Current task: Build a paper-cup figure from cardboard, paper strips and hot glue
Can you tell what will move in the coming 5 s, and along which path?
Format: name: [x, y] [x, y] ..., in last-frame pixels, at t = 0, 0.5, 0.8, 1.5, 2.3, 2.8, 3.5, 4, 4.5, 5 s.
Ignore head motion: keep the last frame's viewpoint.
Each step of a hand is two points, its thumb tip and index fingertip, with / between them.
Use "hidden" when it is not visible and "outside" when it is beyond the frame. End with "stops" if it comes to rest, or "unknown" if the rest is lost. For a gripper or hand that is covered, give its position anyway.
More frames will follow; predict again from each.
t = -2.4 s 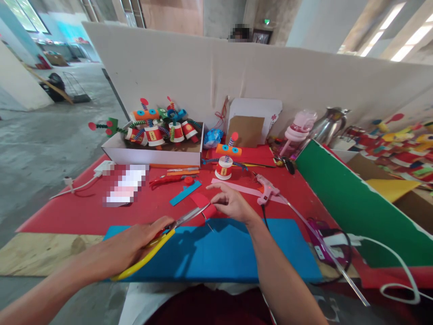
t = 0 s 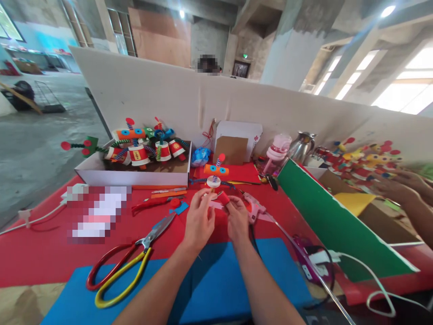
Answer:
small red paper tube: [223, 199] [223, 200] [221, 203] [214, 199] [209, 207] [218, 199] [221, 203] stops
pink hot glue gun: [254, 206] [254, 206] [254, 206] [254, 206] [254, 206] [254, 206] [254, 206] [253, 205] [265, 205] [256, 220]
left hand: [212, 206]/[217, 195] [213, 206]/[221, 200] [213, 202]/[217, 199] [212, 197]/[211, 201] [212, 207]/[214, 205] [215, 205]/[216, 201] [215, 211]/[219, 211] stops
right hand: [225, 199]/[230, 198] [222, 201]/[226, 199] [219, 201]/[223, 198] [222, 198]/[221, 197] [213, 210]/[216, 207] [219, 202]/[223, 201] [258, 211]/[257, 210] [249, 210]/[255, 220] [266, 212]/[261, 217] [258, 235]/[258, 249]

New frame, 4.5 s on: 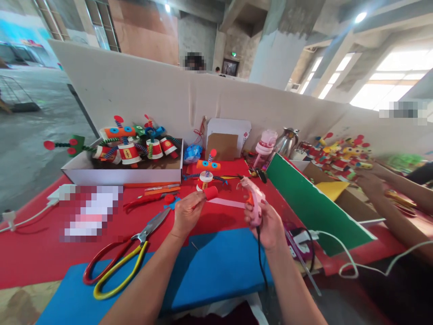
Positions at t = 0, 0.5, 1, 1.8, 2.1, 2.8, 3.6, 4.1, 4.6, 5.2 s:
pink hot glue gun: [254, 194] [246, 206] [240, 207] [238, 206] [240, 205] [243, 204] [242, 205] [244, 204] [243, 205] [241, 207]
right hand: [254, 200]/[250, 205] [247, 218]/[248, 231] [241, 218]/[238, 220] [239, 218]/[238, 222] [239, 218]/[238, 221] [243, 216]/[240, 218] [241, 217]/[239, 221] [244, 216]/[242, 220] [243, 218]/[242, 222] [240, 220]/[240, 225]

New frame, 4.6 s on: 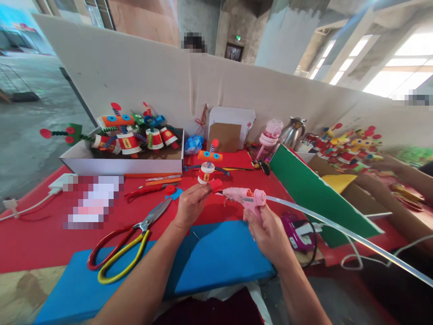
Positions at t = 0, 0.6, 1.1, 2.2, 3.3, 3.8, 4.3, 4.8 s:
small red paper tube: [216, 185] [216, 185] [210, 180] [209, 179] [206, 180] stops
pink hot glue gun: [247, 197] [244, 198] [266, 182] [247, 183] [247, 180] stops
left hand: [208, 190]/[214, 191] [207, 191]/[215, 193] [208, 187]/[211, 185] [209, 185]/[212, 182] [212, 183]/[209, 185] [208, 182]/[205, 184] stops
right hand: [246, 209]/[245, 213] [243, 211]/[243, 216] [257, 189]/[258, 195] [247, 183]/[249, 187] [209, 183]/[210, 185] [209, 184]/[212, 184] [210, 183]/[212, 186] [211, 181]/[211, 185]

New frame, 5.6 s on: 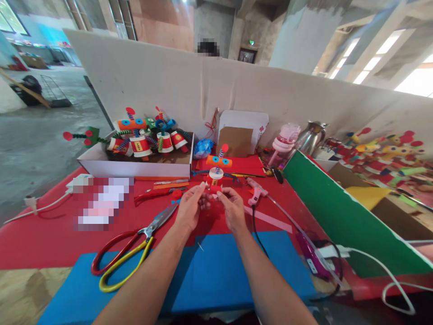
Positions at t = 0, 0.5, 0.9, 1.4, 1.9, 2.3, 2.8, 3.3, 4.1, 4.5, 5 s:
left hand: [206, 183]/[209, 188] [206, 186]/[202, 186] [203, 182]/[201, 191] [214, 191]/[207, 196] [207, 189]/[204, 183] [215, 192]/[210, 193] [214, 190]/[210, 194] [207, 186]/[205, 187] [207, 187]/[205, 187] [215, 194]/[213, 185] [215, 193]/[214, 187]
right hand: [217, 191]/[219, 193] [220, 190]/[223, 190] [219, 191]/[220, 193] [213, 195]/[215, 197] [220, 191]/[222, 191] [213, 194]/[215, 194] [222, 189]/[219, 198] [213, 195]/[215, 185] [221, 188]/[218, 189] stops

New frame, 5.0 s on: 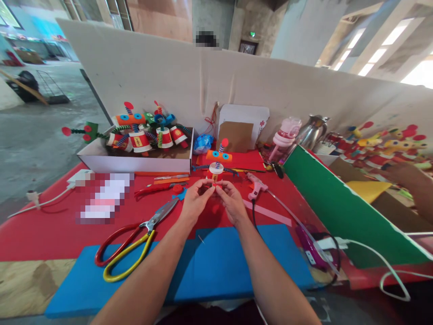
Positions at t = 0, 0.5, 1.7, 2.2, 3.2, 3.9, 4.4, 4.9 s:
small red paper tube: [215, 185] [215, 186] [217, 201] stops
paper-cup figure with orange head: [215, 172] [215, 172] [215, 172] [215, 172] [212, 175] [207, 185] [201, 182] [192, 180]
left hand: [216, 187]/[214, 182] [214, 188]/[213, 183] [206, 186]/[204, 171] [216, 175]/[209, 165] [215, 180]/[210, 171] [213, 190]/[210, 180] [205, 178]/[195, 170] [177, 163]/[182, 165]
right hand: [215, 187]/[217, 184] [215, 188]/[216, 184] [210, 209]/[206, 193] [217, 188]/[214, 189] [240, 174]/[243, 166] [216, 157]/[215, 160] [236, 153]/[228, 154] [235, 191]/[226, 191]

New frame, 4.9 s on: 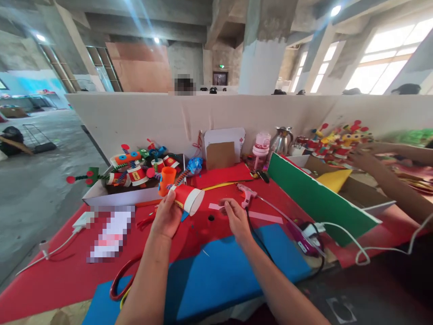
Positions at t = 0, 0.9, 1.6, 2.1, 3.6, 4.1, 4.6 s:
pink hot glue gun: [248, 193] [246, 193] [232, 184] [220, 201] [230, 199] [230, 186] [225, 189]
paper-cup figure with orange head: [188, 199] [189, 200] [185, 201] [179, 201] [181, 197] stops
left hand: [174, 188]/[178, 188] [173, 189]/[178, 184] [168, 188]/[173, 184] [165, 189]/[171, 185] [166, 187]/[175, 184] [164, 188]/[175, 184] [168, 188]/[178, 185]
right hand: [225, 201]/[218, 203] [243, 198]/[248, 198] [233, 188]/[224, 194] [217, 207]/[207, 217] [219, 207]/[216, 210] [218, 190]/[216, 192] [215, 194]/[211, 190]

